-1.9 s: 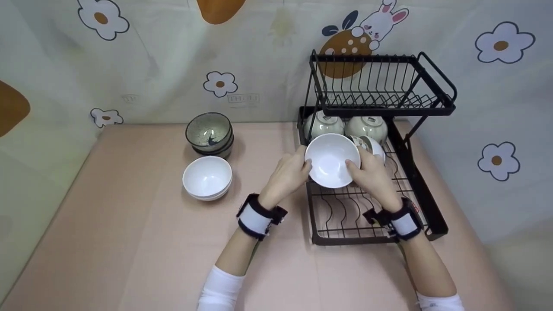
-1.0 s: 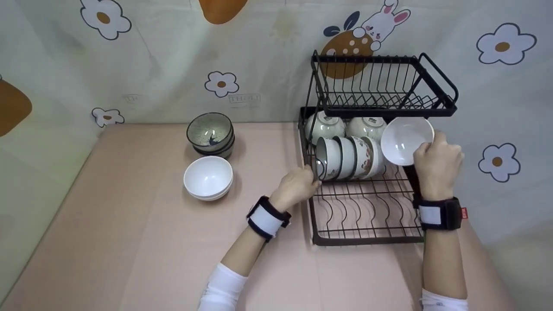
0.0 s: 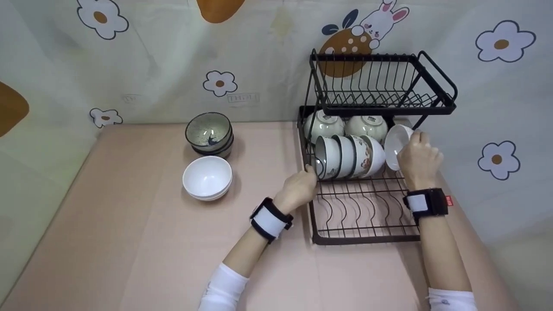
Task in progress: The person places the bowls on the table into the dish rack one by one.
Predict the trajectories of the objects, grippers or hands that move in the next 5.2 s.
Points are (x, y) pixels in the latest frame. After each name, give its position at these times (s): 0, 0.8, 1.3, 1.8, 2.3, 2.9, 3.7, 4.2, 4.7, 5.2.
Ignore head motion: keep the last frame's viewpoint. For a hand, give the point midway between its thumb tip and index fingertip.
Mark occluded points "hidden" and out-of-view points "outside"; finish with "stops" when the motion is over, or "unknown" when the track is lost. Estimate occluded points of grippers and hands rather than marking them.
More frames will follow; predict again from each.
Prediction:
white ceramic bowl: (397, 146) (382, 153) (389, 154) stops
white ceramic bowl: (206, 176) (206, 176) (206, 176) (206, 176) (206, 176) (206, 176) (208, 176) (220, 168) (252, 162) (311, 172)
left hand: (308, 177) (307, 177) (307, 178) (308, 180) (248, 157) (186, 172) (180, 187) (191, 183) (224, 169) (283, 172)
right hand: (414, 141) (390, 148) (395, 140) (406, 143) (406, 145) (403, 144) (402, 143) (401, 142) (387, 149) (346, 165)

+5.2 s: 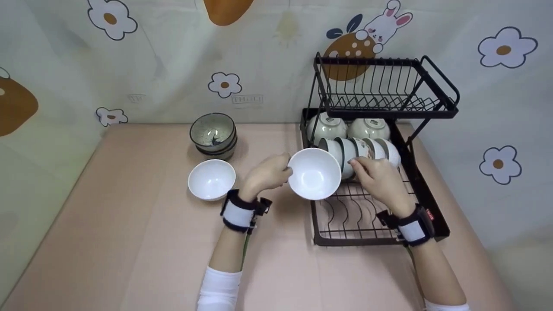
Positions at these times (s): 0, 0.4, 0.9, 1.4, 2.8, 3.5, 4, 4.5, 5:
white ceramic bowl: (314, 174) (334, 180) (342, 182) (348, 189) (341, 204) stops
left hand: (286, 172) (305, 177) (315, 179) (310, 196) (310, 196) (269, 168) (224, 164) (186, 171) (187, 183)
right hand: (348, 166) (346, 170) (358, 168) (361, 173) (348, 178) (362, 166) stops

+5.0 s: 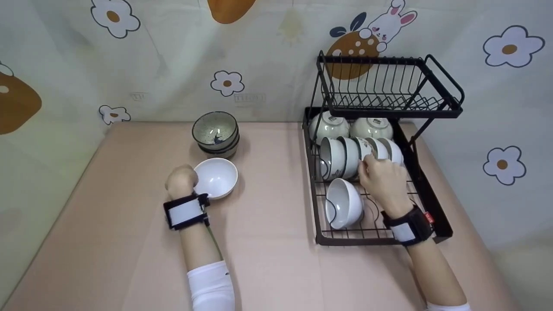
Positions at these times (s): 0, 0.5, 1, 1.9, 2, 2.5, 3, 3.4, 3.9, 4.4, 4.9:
white ceramic bowl: (215, 178) (224, 176) (262, 168) (331, 169) (333, 169) (350, 166) (380, 165) (374, 185) (361, 199) (358, 205) (359, 206)
left hand: (189, 181) (198, 182) (237, 171) (303, 169) (306, 168) (322, 167) (315, 193) stops
right hand: (362, 168) (364, 168) (360, 169) (351, 168) (352, 168) (371, 159) (403, 156) (392, 174) (368, 181) (358, 188) (359, 189)

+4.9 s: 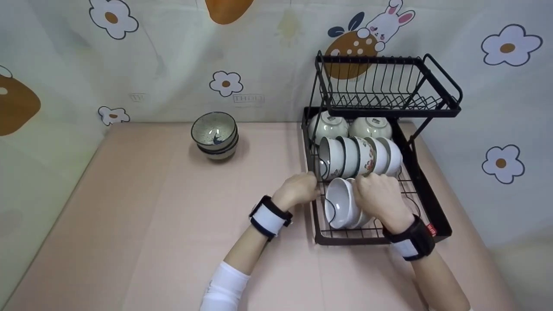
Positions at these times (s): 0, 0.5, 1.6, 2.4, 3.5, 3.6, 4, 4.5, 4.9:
gray-green bowl with blue fish motif: (213, 130) (213, 130) (213, 130) (213, 130) (247, 127) (256, 130) (293, 143) (336, 159) (348, 157)
left hand: (313, 196) (312, 194) (203, 142) (201, 144) (225, 134) (232, 135) (270, 144) (311, 154) (322, 153)
right hand: (358, 188) (358, 179) (364, 176) (363, 176) (362, 171) (361, 170) (360, 165) (356, 159) (367, 155)

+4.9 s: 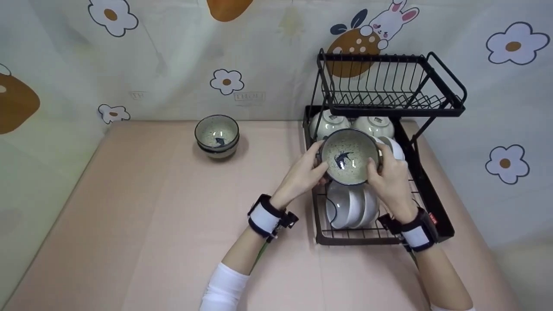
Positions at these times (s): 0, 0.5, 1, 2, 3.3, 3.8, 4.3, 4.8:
gray-green bowl with blue fish motif: (350, 156) (361, 155) (389, 154) (382, 191) (376, 211) (377, 214) stops
left hand: (323, 152) (334, 154) (315, 169) (312, 179) (311, 179) (311, 179) (312, 180) (262, 142)
right hand: (369, 154) (384, 150) (415, 147) (396, 178) (375, 181) (378, 190) (373, 180) (374, 174)

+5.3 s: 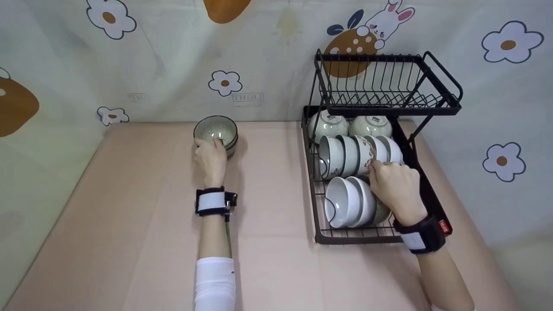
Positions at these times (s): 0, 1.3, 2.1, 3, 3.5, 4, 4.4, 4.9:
gray-green bowl with blue fish motif: (215, 132) (214, 125) (276, 134) (344, 163) (358, 164) (372, 157) (376, 156) (409, 153)
left hand: (201, 140) (198, 136) (252, 135) (320, 155) (332, 157) (314, 161) (309, 176) (308, 177)
right hand: (373, 171) (372, 170) (368, 165) (366, 164) (378, 159) (395, 151) (398, 150) (436, 146)

